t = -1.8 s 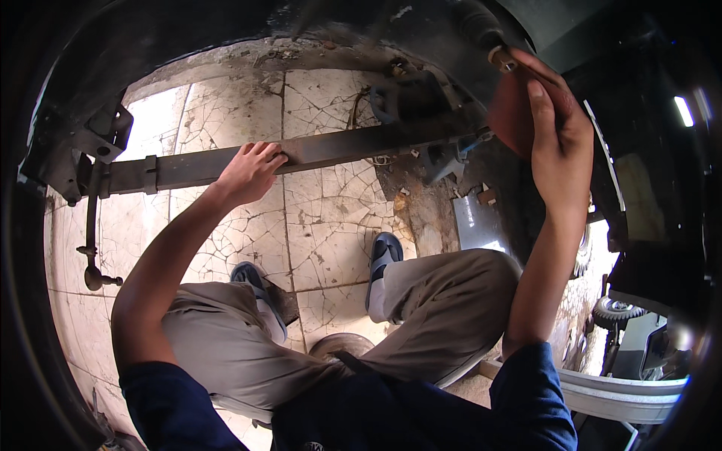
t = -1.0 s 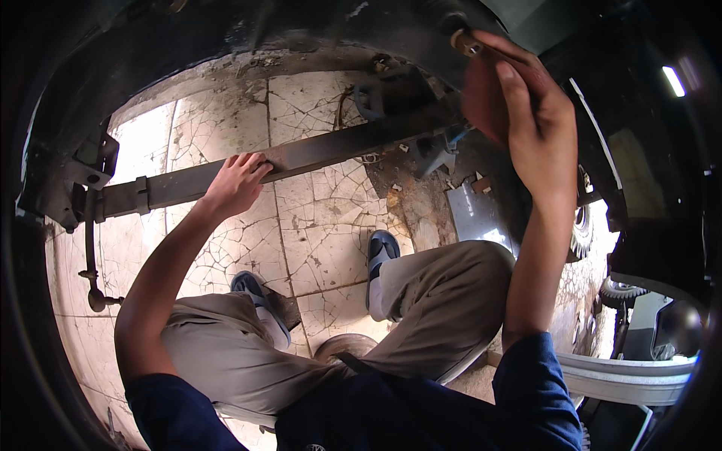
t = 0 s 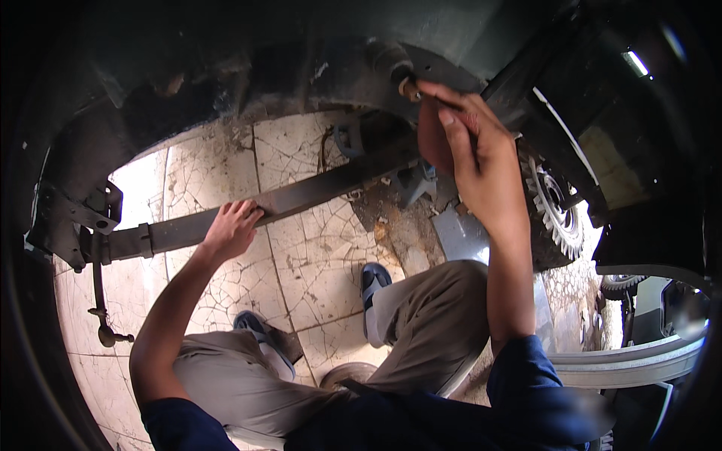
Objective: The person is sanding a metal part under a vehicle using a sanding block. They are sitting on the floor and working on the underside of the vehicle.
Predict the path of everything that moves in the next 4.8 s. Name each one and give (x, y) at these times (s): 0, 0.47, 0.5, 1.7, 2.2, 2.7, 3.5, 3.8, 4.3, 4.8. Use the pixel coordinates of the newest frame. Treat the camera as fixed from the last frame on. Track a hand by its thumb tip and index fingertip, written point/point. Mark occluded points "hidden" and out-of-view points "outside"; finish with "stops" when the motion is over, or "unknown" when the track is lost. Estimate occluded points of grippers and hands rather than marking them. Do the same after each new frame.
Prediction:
folded piece of sandpaper: (434, 133) (432, 135) (434, 135) (431, 136) (429, 138) (429, 133) (432, 133) (442, 133) (291, 202) (299, 193)
left hand: (252, 232)/(259, 212) (253, 232)/(260, 212) (253, 232)/(260, 212) (250, 232)/(258, 213) (251, 231)/(258, 213) (253, 232)/(260, 210) (241, 224)/(240, 204) (226, 211)/(225, 194) (240, 233)/(240, 211) (242, 230)/(244, 210)
right hand: (448, 114)/(427, 90) (446, 116)/(428, 89) (447, 116)/(429, 90) (444, 117)/(423, 91) (447, 114)/(428, 90) (450, 109)/(428, 86) (453, 99)/(433, 74) (468, 99)/(454, 73) (303, 206)/(291, 201) (307, 202)/(297, 190)

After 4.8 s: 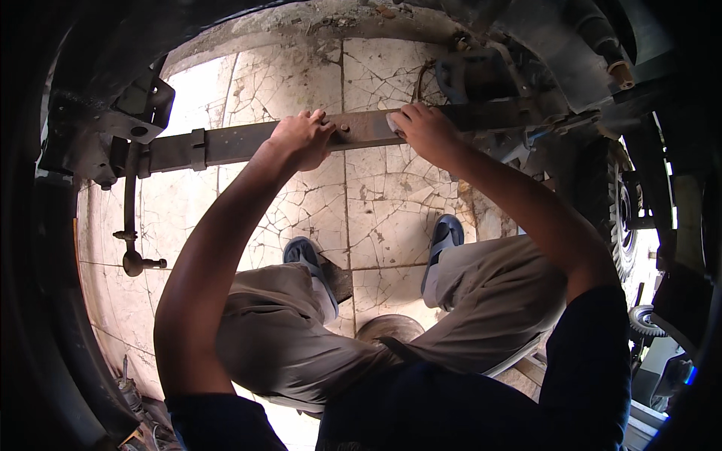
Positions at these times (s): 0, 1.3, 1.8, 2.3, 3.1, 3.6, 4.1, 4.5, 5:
folded piece of sandpaper: (398, 122) (427, 109) (425, 108) (406, 126) (386, 113) (373, 129) (371, 132) (374, 129) (391, 119)
left hand: (324, 149)/(329, 127) (319, 136)/(319, 124) (316, 139)/(319, 125) (318, 139)/(320, 124) (328, 139)/(333, 115) (349, 149)/(356, 141) (345, 142)/(350, 134) (340, 145)/(348, 126) (341, 148)/(348, 128)
right hand: (405, 133)/(397, 118) (417, 156)/(415, 115) (418, 155)/(415, 114) (411, 162)/(401, 122) (392, 163)/(379, 123) (391, 170)/(372, 135) (396, 165)/(381, 128) (399, 157)/(381, 126) (407, 152)/(393, 120)

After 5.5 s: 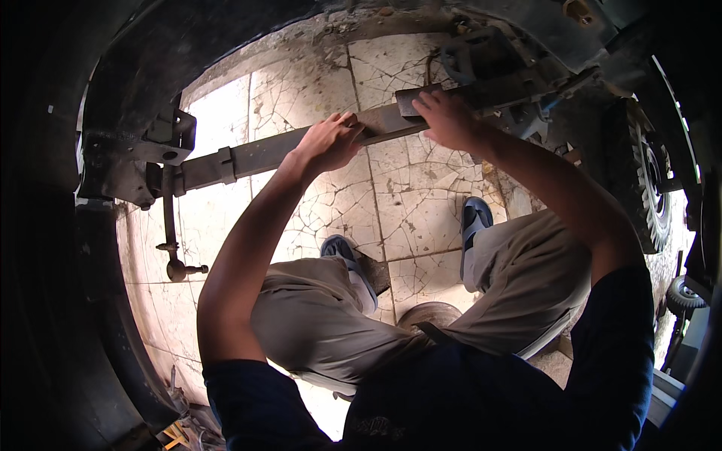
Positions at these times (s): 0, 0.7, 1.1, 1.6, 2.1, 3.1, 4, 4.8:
folded piece of sandpaper: (413, 101) (391, 121) (390, 127) (387, 123) (396, 117) (305, 134) (294, 143) (293, 134)
left hand: (357, 146)/(361, 129) (353, 148)/(357, 128) (354, 148)/(358, 128) (353, 148)/(360, 129) (386, 148)/(394, 136) (313, 148)/(320, 125) (298, 160)/(312, 140) (298, 150)/(312, 128)
right hand: (423, 137)/(409, 108) (416, 138)/(403, 117) (413, 141)/(388, 124) (410, 127)/(389, 118) (404, 132)/(398, 124) (413, 154)/(392, 129) (419, 158)/(405, 142) (425, 151)/(407, 128)

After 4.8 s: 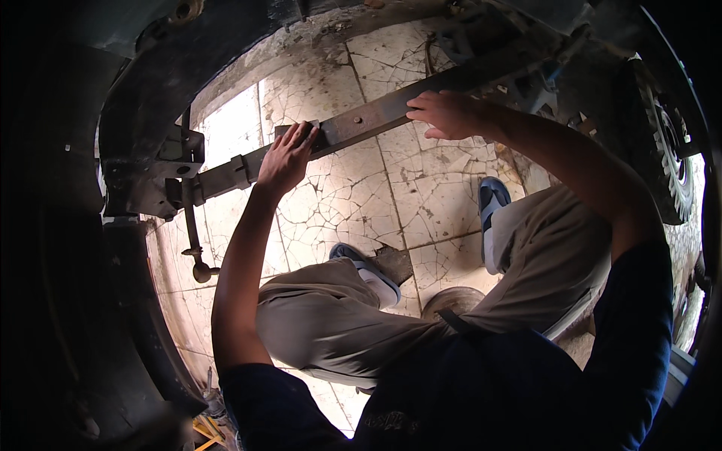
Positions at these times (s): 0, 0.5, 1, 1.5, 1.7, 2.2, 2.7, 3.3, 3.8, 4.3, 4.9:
folded piece of sandpaper: (300, 134) (309, 133) (337, 127) (347, 127) (322, 128) (332, 127) (350, 129) (356, 131) (359, 134) (360, 132) (344, 128)
left hand: (307, 149)/(317, 127) (317, 149)/(326, 127) (336, 147)/(352, 129) (344, 149)/(361, 131) (329, 148)/(343, 128) (336, 149)/(352, 131) (348, 151)/(365, 135) (354, 153)/(370, 138) (353, 155)/(369, 140) (351, 155)/(367, 138) (344, 152)/(359, 134)

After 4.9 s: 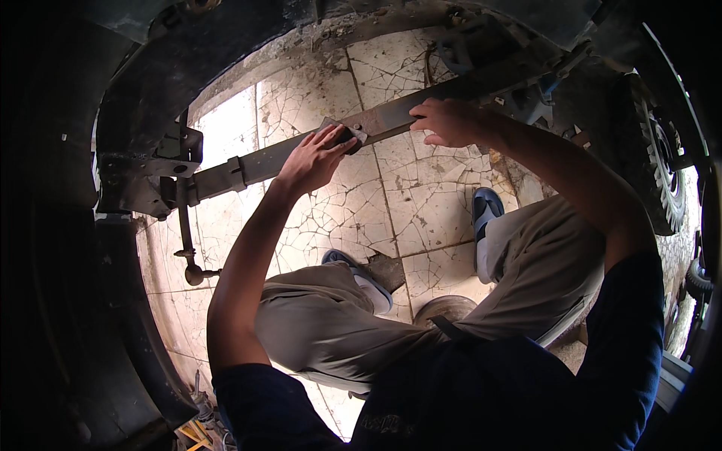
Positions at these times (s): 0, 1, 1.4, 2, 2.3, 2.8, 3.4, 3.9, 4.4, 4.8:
folded piece of sandpaper: (344, 134) (343, 134) (332, 134) (299, 141) (260, 138) (232, 177) (290, 181) (295, 139) (308, 138) (306, 140)
left hand: (342, 158)/(358, 141) (332, 152)/(349, 132) (321, 152)/(338, 133) (297, 157)/(302, 139) (258, 154)/(253, 130) (239, 192)/(238, 168) (273, 195)/(288, 176) (308, 157)/(312, 133) (326, 158)/(330, 134) (317, 158)/(323, 135)

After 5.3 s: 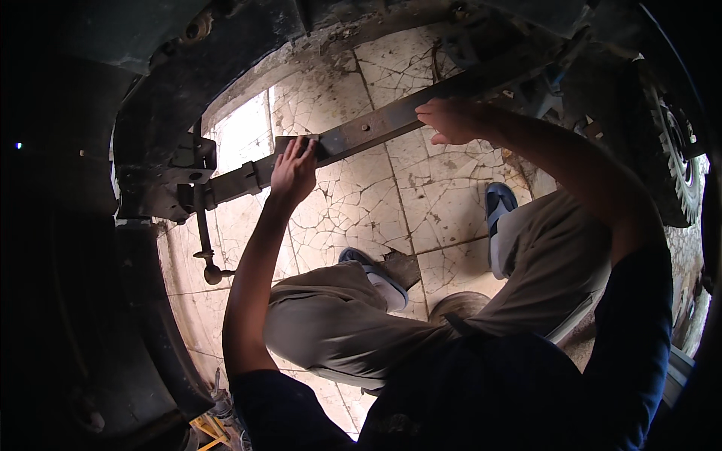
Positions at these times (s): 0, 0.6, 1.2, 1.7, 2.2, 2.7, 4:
folded piece of sandpaper: (298, 147) (296, 148) (325, 145) (333, 146) (336, 144) (341, 146) (312, 142)
left hand: (315, 159)/(317, 139) (309, 162)/(314, 143) (323, 169)/(332, 149) (333, 169)/(342, 151) (335, 166)/(345, 149) (340, 165)/(349, 151) (318, 157)/(322, 143)

